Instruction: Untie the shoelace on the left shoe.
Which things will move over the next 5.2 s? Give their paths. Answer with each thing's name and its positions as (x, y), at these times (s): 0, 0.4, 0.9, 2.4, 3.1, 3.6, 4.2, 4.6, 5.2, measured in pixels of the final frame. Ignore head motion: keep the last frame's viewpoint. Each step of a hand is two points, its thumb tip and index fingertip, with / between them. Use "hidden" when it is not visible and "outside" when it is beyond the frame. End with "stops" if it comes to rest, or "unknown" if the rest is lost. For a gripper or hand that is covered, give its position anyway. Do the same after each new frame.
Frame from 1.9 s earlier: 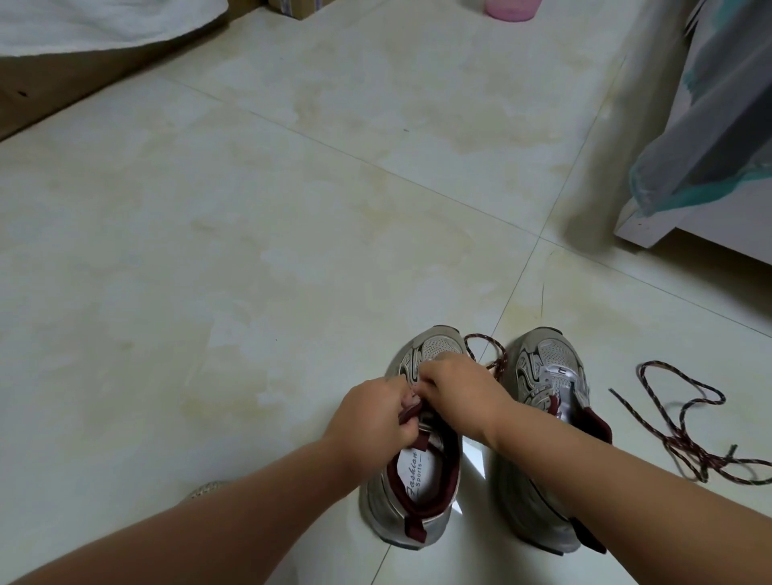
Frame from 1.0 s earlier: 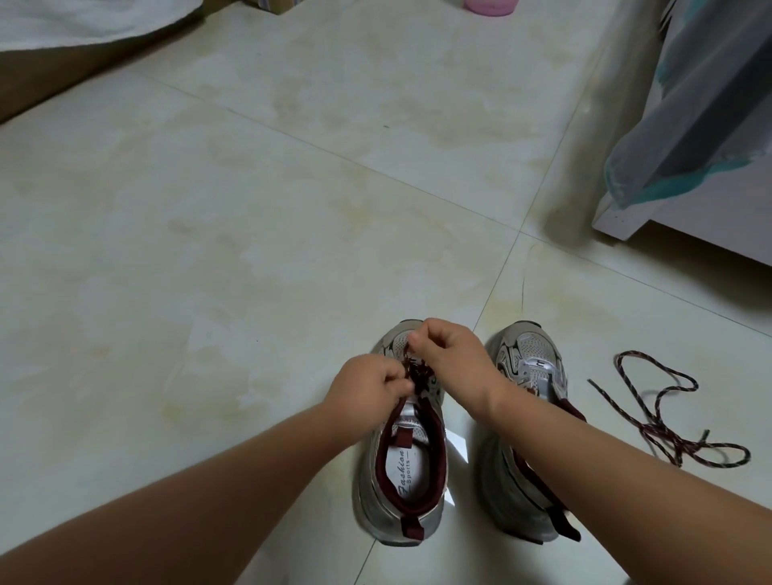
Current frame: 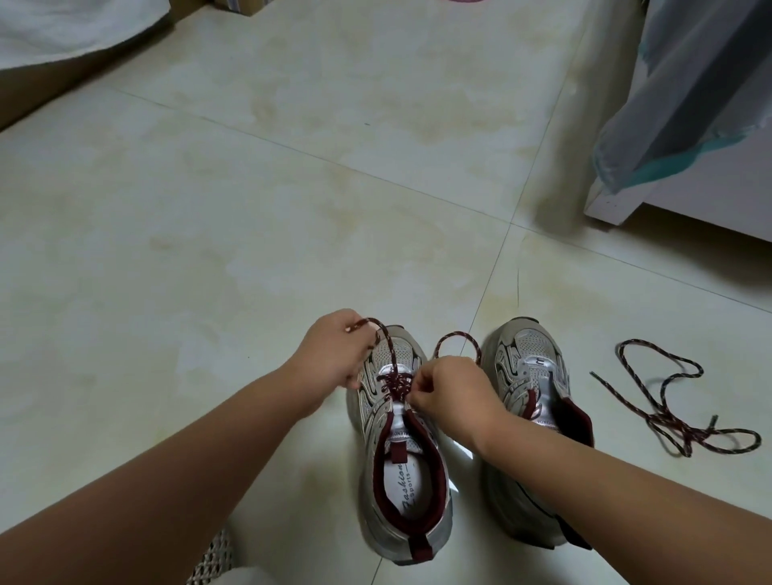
dark red patterned shoelace: (396, 362) (387, 384) (400, 378) (452, 322) (431, 350) (400, 375) (391, 361) (391, 371) (394, 364)
left hand: (371, 331)/(370, 342) (401, 404)/(389, 398) (394, 397)/(382, 394) (389, 402)/(385, 403) (396, 413)/(380, 406) (396, 410)/(376, 401) (373, 321)/(376, 330) (370, 356)/(369, 364) (383, 376)/(362, 393)
right hand: (410, 388)/(410, 398) (410, 362)/(398, 352) (435, 371)/(435, 354) (498, 265)/(499, 291) (408, 365)/(402, 356) (396, 343)/(391, 351) (398, 378)/(406, 356) (402, 376)/(418, 381) (411, 373)/(414, 385)

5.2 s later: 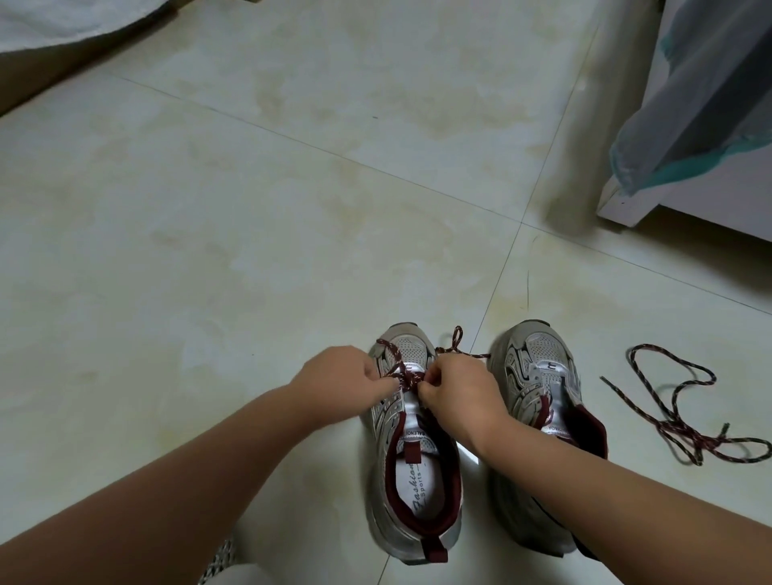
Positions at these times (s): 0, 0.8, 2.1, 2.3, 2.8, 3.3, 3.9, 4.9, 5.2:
dark red patterned shoelace: (404, 368) (407, 368) (420, 354) (442, 330) (427, 348) (433, 355) (403, 365) (396, 365) (374, 377)
left hand: (393, 380)/(372, 397) (395, 385)/(399, 386) (394, 388)/(397, 384) (399, 378)/(396, 390) (392, 373)/(399, 387) (395, 353)/(396, 360) (385, 344)/(374, 354) (379, 348)/(373, 363) (326, 309)/(331, 315)
right hand: (421, 377)/(424, 389) (423, 369)/(428, 380) (423, 359)/(430, 376) (488, 294)/(485, 316) (427, 356)/(432, 369) (399, 399)/(419, 381) (404, 387)/(424, 375) (404, 386)/(420, 371) (404, 384)/(420, 369)

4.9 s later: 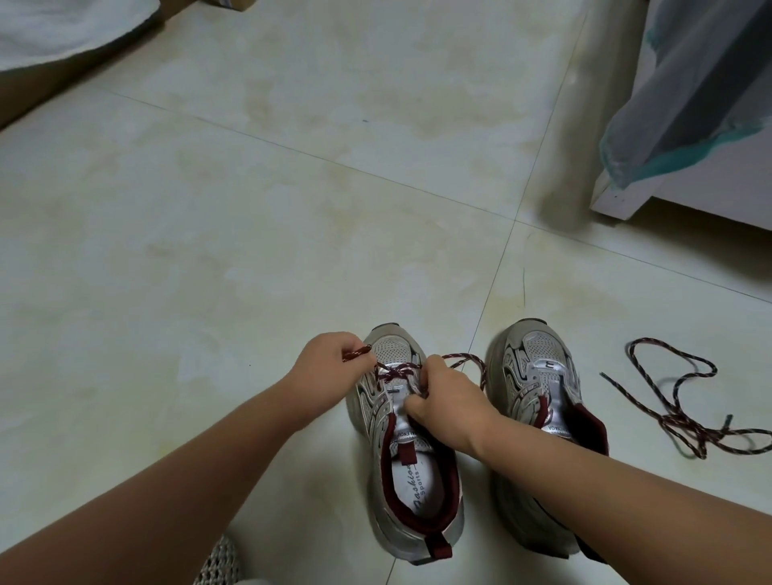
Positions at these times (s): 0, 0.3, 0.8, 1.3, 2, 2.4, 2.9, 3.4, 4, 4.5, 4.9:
dark red patterned shoelace: (392, 370) (371, 384) (379, 384) (416, 296) (404, 320) (416, 304) (426, 327) (449, 326) (462, 312) (488, 353) (523, 320)
left hand: (374, 354)/(369, 370) (319, 317)/(325, 322) (387, 393)/(371, 379) (394, 372)/(394, 363) (389, 291)/(404, 284) (373, 295)/(389, 308) (415, 372)/(410, 359) (400, 361)/(404, 372) (405, 364)/(407, 335) (501, 355)/(510, 336) (523, 288)/(538, 283)
right hand: (401, 392)/(417, 376) (401, 389)/(417, 373) (394, 368)/(391, 369) (432, 204)/(424, 212) (393, 326)/(395, 344) (426, 294)/(420, 310) (435, 326)/(439, 341) (431, 339)/(448, 345) (455, 313)/(451, 327) (471, 329)/(474, 347) (507, 353)/(501, 321)

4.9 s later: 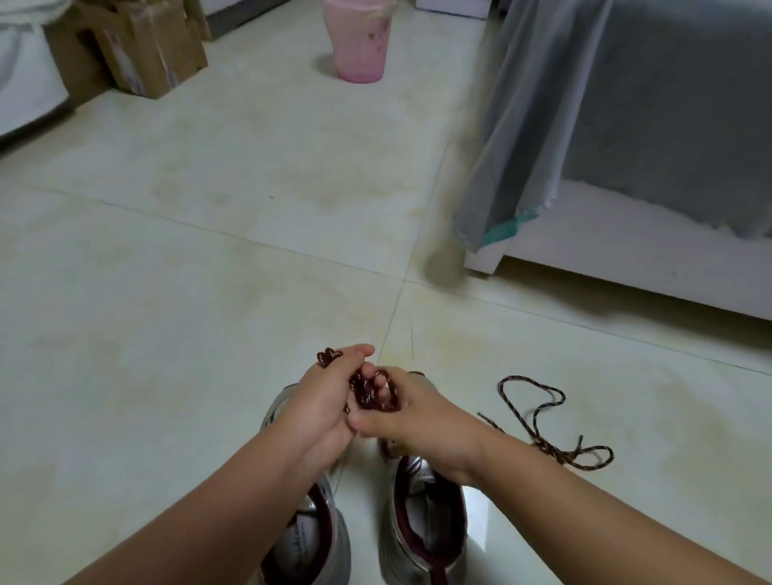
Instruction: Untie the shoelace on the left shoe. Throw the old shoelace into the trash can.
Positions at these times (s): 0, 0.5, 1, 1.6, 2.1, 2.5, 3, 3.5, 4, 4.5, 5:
dark red patterned shoelace: (364, 384) (391, 403) (371, 415) (370, 322) hidden hidden outside (79, 456) hidden hidden hidden
dark red patterned shoelace: (543, 428) (543, 428) (540, 428) (414, 343) hidden hidden outside (107, 437) hidden hidden hidden
left hand: (367, 354)/(376, 349) (425, 412)/(407, 427) (386, 377)/(391, 399) (407, 251)/(449, 247) unknown
right hand: (342, 417)/(350, 385) (401, 360)/(404, 382) (549, 451)/(530, 436) (400, 316)/(393, 275) unknown

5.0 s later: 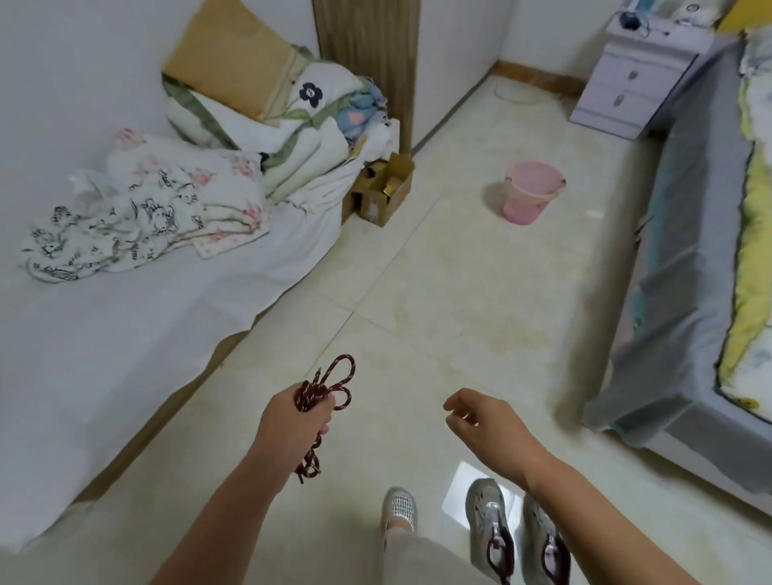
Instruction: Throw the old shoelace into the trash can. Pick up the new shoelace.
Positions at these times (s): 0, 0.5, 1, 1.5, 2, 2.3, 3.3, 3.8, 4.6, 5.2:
dark red patterned shoelace: (314, 402) (278, 258) (359, 157) (430, 113) (478, 51) (519, 59) (558, 135) (596, 75) hidden hidden
dark red patterned shoelace: (321, 396) (284, 255) (364, 156) (435, 112) (482, 51) (522, 59) (558, 136) (597, 76) hidden hidden
left hand: (332, 393)/(333, 405) (291, 259)/(287, 266) (371, 160)/(368, 164) (440, 116)/(438, 120) (487, 54)/(486, 56) (524, 64)/(523, 60) (549, 129)/(544, 132) (586, 74)/(594, 68) (674, 122)/(682, 117) outside
right hand: (449, 410)/(442, 403) (410, 285)/(405, 283) (470, 227)/(466, 221) (535, 153)/(532, 150) (552, 113)/(550, 106) (573, 109)/(572, 101) (576, 127)/(582, 112) (611, 95)/(615, 86) (666, 161)/(673, 153) (770, 228)/outside

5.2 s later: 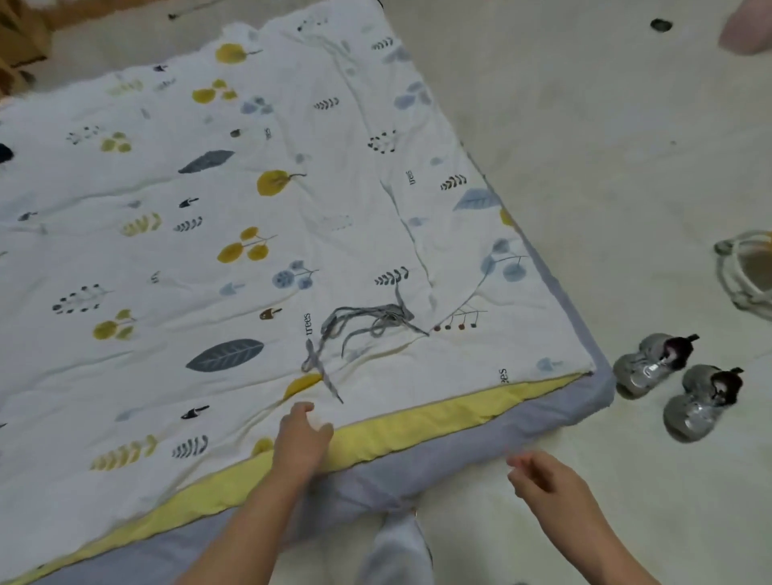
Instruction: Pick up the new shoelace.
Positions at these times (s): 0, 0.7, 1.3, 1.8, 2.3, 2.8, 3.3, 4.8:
bunch of grey shoelaces: (362, 326) (379, 299) (514, 314) outside outside outside outside outside
left hand: (328, 424)/(310, 405) (400, 325)/(394, 305) (553, 304)/(537, 316) outside outside outside outside outside
right hand: (510, 478)/(502, 474) (468, 378)/(458, 375) (476, 343)/(471, 327) outside outside outside outside outside

